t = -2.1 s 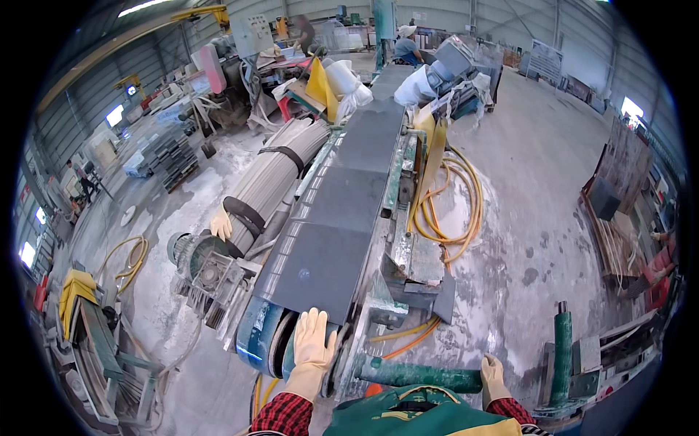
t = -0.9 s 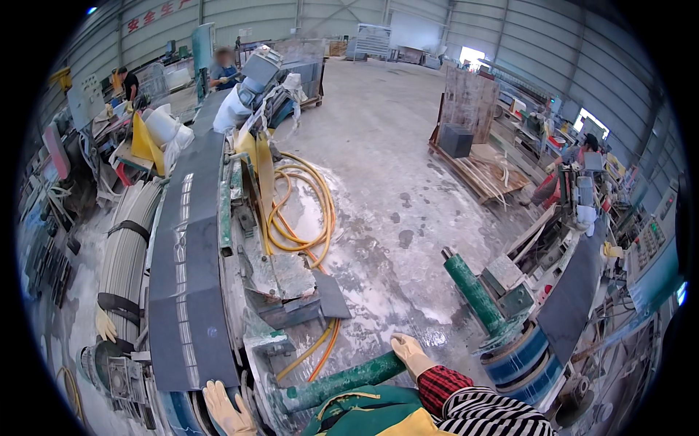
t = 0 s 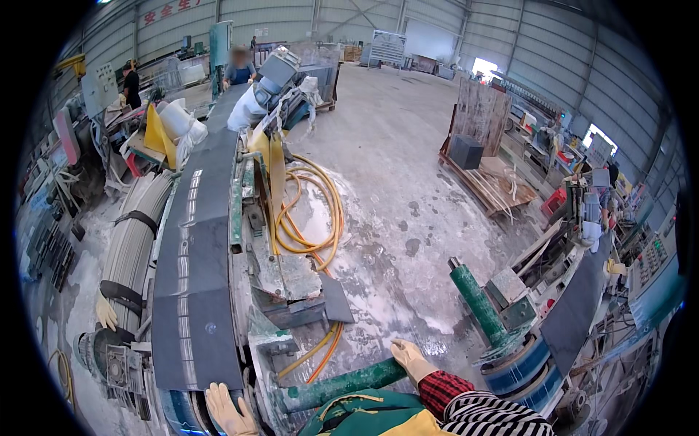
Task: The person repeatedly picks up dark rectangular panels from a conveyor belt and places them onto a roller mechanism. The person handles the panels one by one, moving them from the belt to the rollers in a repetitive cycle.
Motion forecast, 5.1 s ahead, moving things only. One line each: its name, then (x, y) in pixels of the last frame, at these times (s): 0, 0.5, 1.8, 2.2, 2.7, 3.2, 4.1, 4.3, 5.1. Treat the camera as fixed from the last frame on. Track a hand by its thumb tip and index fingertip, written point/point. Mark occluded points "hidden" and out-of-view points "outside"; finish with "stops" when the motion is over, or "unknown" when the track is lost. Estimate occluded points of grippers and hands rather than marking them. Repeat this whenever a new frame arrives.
dark gray rectangular panel: (196, 341) (196, 341) (196, 341) (196, 341) (194, 360) (189, 358) (179, 358) (181, 359) (343, 361)
left hand: (238, 403)/(221, 386) (240, 402)/(223, 389) (245, 411)/(226, 400) (251, 415)/(230, 401) (200, 414)/(204, 408) (162, 400)/(166, 393) (154, 372)/(164, 366) (170, 383)/(169, 368) (283, 396)/(299, 368)
right hand: (393, 346)/(393, 340) (394, 348)/(394, 342) (395, 348)/(394, 343) (397, 342)/(395, 340) (398, 338)/(396, 333) (422, 344)/(420, 339) (398, 336)/(394, 329) (389, 342)/(385, 335) (386, 348)/(364, 346)

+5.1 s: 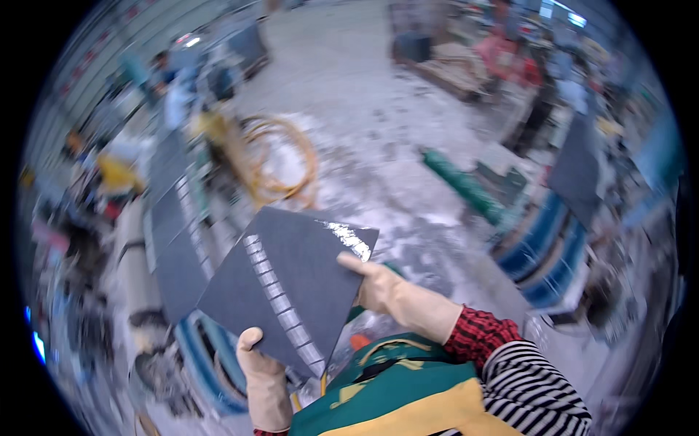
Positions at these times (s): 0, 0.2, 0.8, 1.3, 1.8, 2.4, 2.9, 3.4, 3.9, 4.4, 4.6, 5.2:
dark gray rectangular panel: (288, 281) (410, 253) (564, 251) (568, 232) (569, 218) (564, 220) (560, 226) (577, 214) (562, 204) stops
left hand: (257, 334)/(268, 304) (350, 274)/(367, 256) (522, 233)/(519, 230) (535, 215)/(533, 214) (538, 206)/(537, 207) (532, 210)/(530, 210) (519, 203)/(516, 200) (420, 245)/(416, 245) (364, 286)/(359, 282) (242, 319)/(232, 310) (219, 314)/(206, 305) (228, 318)/(217, 307)
right hand: (345, 257)/(330, 262) (449, 273)/(434, 272) (554, 292)/(551, 289) (552, 278)/(549, 275) (553, 269)/(552, 266) (551, 271)/(549, 267) (557, 271)/(543, 275) (536, 203)/(536, 192) (567, 241)/(566, 232) (574, 287)/(576, 280) (560, 311)/(562, 307) (511, 267)/(517, 258)

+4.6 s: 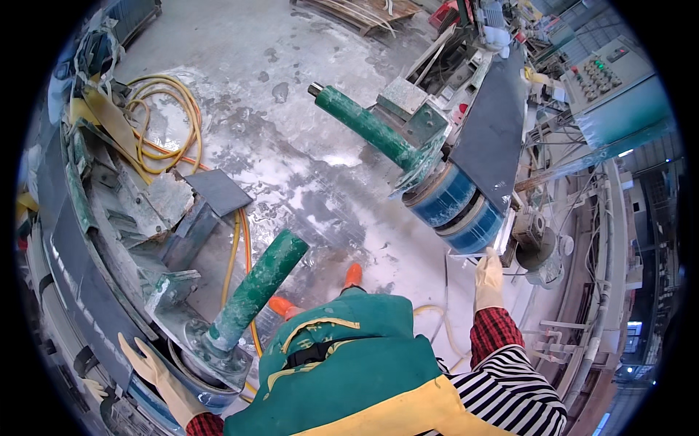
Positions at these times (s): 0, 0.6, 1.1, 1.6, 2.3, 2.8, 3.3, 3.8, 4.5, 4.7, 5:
left hand: (134, 339)/(120, 333) (144, 339)/(130, 332) (147, 342)/(135, 333) (142, 383)/(143, 374) (144, 381)/(145, 377) (148, 386)/(147, 374) (149, 388)/(147, 372) (155, 393)/(152, 383) (161, 398)/(156, 387) (160, 396)/(157, 385) (169, 408)/(167, 397)
right hand: (486, 255)/(487, 251) (428, 215)/(433, 204) (237, 196)/(233, 184) (317, 184)/(314, 179) (345, 222)/(347, 215) (343, 225)/(344, 219) (341, 225)/(340, 219) (337, 227)/(335, 222) (336, 230)/(333, 225) (339, 232)/(336, 227) (325, 240)/(328, 235)

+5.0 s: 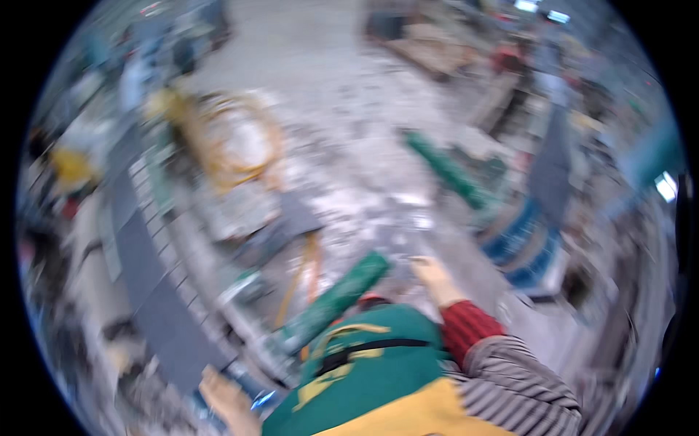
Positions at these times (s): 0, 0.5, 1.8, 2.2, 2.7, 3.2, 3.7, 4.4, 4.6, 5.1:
dark gray rectangular panel: (182, 332) (183, 330) (160, 336) (163, 340) (173, 364) (407, 248) (549, 252) (551, 232) (552, 223) (551, 217)
left hand: (211, 390)/(213, 378) (213, 379)/(220, 377) (149, 365)/(155, 355) (165, 364)/(164, 352) (183, 409)/(171, 377) (331, 279)/(341, 256) (508, 224)/(499, 219) (520, 206)/(517, 202) (521, 200)/(517, 196) (520, 198)/(519, 194)
right hand: (408, 263)/(409, 259) (429, 250)/(427, 247) (406, 237)/(404, 235) (409, 240)/(405, 237) (341, 261)/(332, 253) (440, 265)/(425, 263) (538, 297)/(534, 290) (533, 279)/(527, 275) (535, 271)/(528, 266) (534, 271)/(533, 266)

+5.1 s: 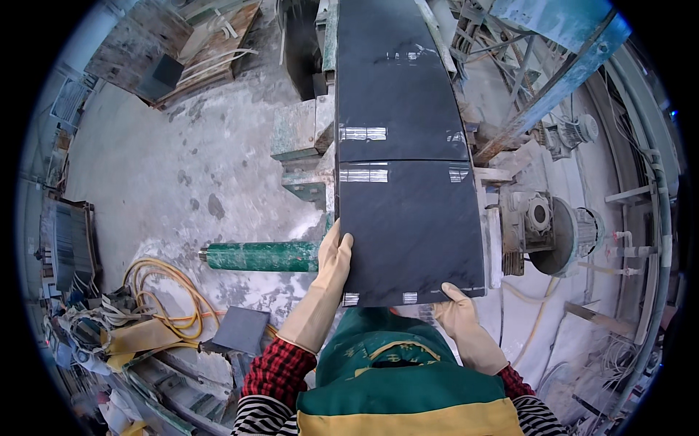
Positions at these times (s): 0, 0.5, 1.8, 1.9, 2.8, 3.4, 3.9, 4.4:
dark gray rectangular panel: (411, 232) (406, 221) (415, 244) (397, 237) stops
left hand: (350, 235)/(351, 216) (349, 232)/(349, 212) (267, 420)/(264, 411) (271, 424)/(267, 413) outside outside outside outside
right hand: (445, 287)/(441, 280) (444, 282)/(437, 273) (365, 244)/(345, 245) (390, 238)/(365, 240) (513, 276)/(499, 268) (464, 321)/(450, 312) (384, 305)/(373, 303) (305, 264)/(296, 275)

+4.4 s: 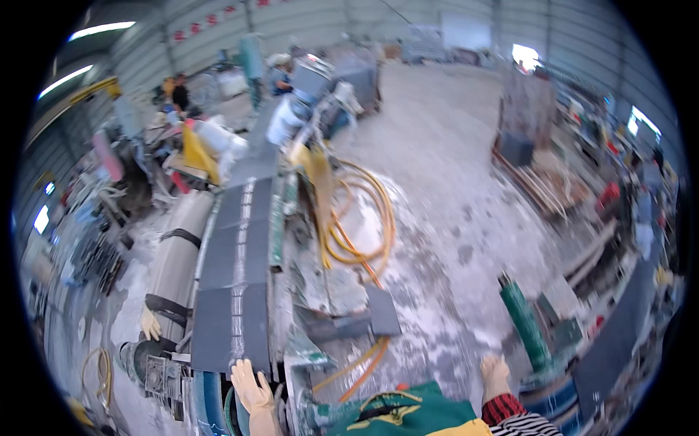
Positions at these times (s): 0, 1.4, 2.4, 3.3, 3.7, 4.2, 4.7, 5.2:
left hand: (259, 376)/(246, 362) (265, 385)/(250, 372) (260, 395)/(246, 383) (266, 395)/(251, 383) (263, 360)/(256, 345) (267, 319)/(257, 307) (269, 362)/(262, 347) (236, 388)/(223, 379)
right hand: (501, 355)/(492, 353) (464, 337)/(451, 342) (443, 336)/(436, 341) (440, 320)/(432, 327) (442, 323)/(435, 330) (447, 321)/(440, 330) (444, 324)/(437, 333) (447, 328)/(440, 336)

